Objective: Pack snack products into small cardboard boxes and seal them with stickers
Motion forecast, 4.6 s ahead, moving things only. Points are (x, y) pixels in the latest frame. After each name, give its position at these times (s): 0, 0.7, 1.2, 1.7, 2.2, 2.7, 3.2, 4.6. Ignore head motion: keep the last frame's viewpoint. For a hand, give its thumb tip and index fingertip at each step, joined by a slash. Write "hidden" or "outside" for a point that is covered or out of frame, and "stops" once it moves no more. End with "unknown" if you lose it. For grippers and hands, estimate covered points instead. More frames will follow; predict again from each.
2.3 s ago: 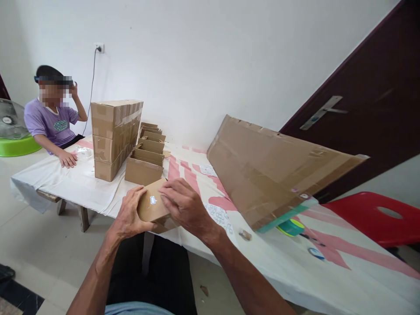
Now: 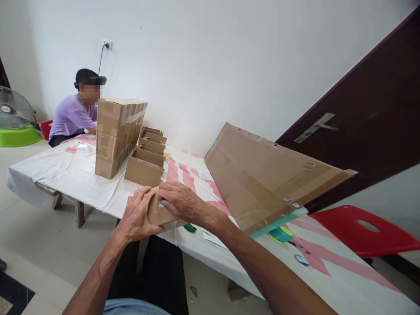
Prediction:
small brown cardboard box: (161, 211) (164, 205) (149, 198) (145, 198) (144, 198) (144, 199) (144, 198) (141, 204)
small white sticker: (161, 205) (186, 192) (248, 221) (222, 226) (219, 226) (217, 225) (218, 223) hidden
left hand: (159, 228)/(159, 191) (154, 224)/(153, 190) (135, 201)/(129, 177) (138, 205)/(127, 179) (134, 209)/(124, 179) (136, 207)/(124, 179) (136, 207)/(124, 180) (125, 207)/(119, 186)
right hand: (162, 198)/(162, 205) (189, 189)/(189, 195) (249, 222)/(249, 226) (224, 229)/(222, 231) (213, 229)/(215, 225) (212, 229)/(214, 224) (213, 229)/(217, 224) (196, 219)/(193, 216)

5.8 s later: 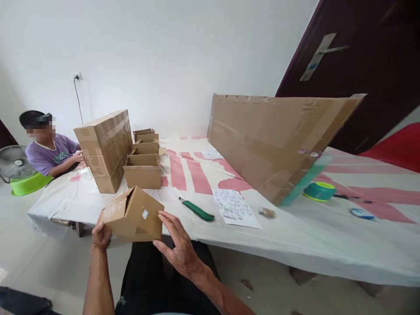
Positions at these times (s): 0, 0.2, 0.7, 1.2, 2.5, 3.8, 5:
small brown cardboard box: (133, 216) (135, 215) (137, 214) (140, 214) (152, 217) stops
green utility knife: (197, 210) (197, 210) (197, 210) (197, 210) (169, 196) (179, 191) (189, 221)
left hand: (103, 221)/(107, 208) (106, 221)/(108, 208) (111, 220)/(110, 207) (118, 219)/(117, 205) (137, 226)/(133, 210) (137, 225)/(129, 205) (137, 226)/(128, 196)
right hand: (157, 238)/(158, 216) (158, 236)/(158, 213) (162, 226)/(159, 208) (170, 223)/(165, 208) (174, 198)/(170, 198) (184, 190)/(187, 192) (176, 224)/(176, 226)

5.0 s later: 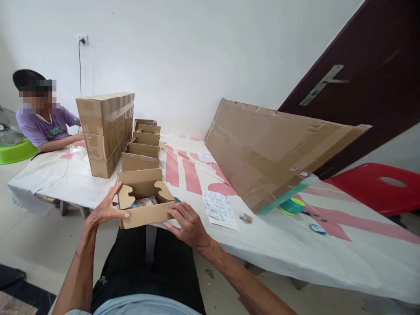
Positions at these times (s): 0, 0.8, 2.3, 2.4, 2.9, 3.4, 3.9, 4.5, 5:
small brown cardboard box: (146, 204) (147, 208) (151, 204) (151, 203) (153, 196) stops
colorful snack packet: (144, 202) (144, 202) (147, 202) (147, 201) (161, 181) (155, 170) (154, 157) (147, 171) (152, 154)
left hand: (130, 212)/(123, 181) (128, 224)/(120, 186) (134, 214)/(126, 183) (134, 215)/(126, 183) (138, 200)/(131, 176) (141, 172)/(139, 165) (140, 158)/(135, 144) (138, 170)/(134, 166) (137, 154)/(134, 150)
right hand: (168, 216)/(168, 217) (179, 193)/(178, 186) (148, 197)/(150, 191) (151, 198)/(153, 191) (172, 165)/(170, 169) (181, 156)/(179, 160) (171, 156)/(167, 155) (158, 172)/(162, 176) (169, 155)/(166, 157)

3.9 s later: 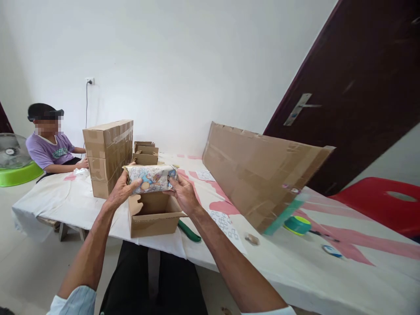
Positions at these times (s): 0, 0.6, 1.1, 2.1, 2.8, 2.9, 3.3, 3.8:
small brown cardboard box: (155, 217) (155, 217) (155, 217) (155, 214) (162, 231) (164, 231) (167, 227) (171, 226)
colorful snack packet: (151, 179) (147, 191) (150, 176) (108, 158) (133, 186) (136, 187) (143, 191) (144, 192)
left hand: (140, 179)/(136, 166) (139, 190)/(135, 186) (137, 176)/(135, 171) (110, 168)/(100, 162) (129, 190)/(123, 185) unknown
right hand: (168, 177)/(166, 176) (158, 192)/(162, 196) (166, 177)/(165, 177) (173, 211)/(175, 213) (179, 226)/(182, 232) (180, 225)/(182, 231) (182, 223)/(182, 230) (189, 224)/(187, 229)

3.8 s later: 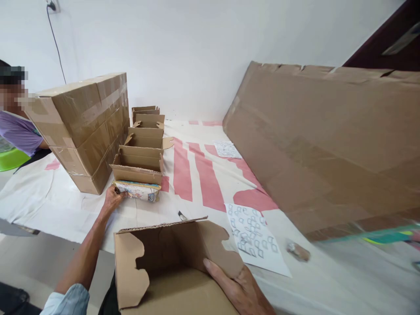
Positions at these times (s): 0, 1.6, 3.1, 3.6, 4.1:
small brown cardboard box: (176, 270) (188, 262) (138, 172) (139, 164) (137, 160)
green utility knife: (184, 218) hidden (190, 227) (187, 225) (184, 217)
right hand: (205, 257)/(200, 251) (216, 255)/(210, 248) (194, 231)/(191, 223) stops

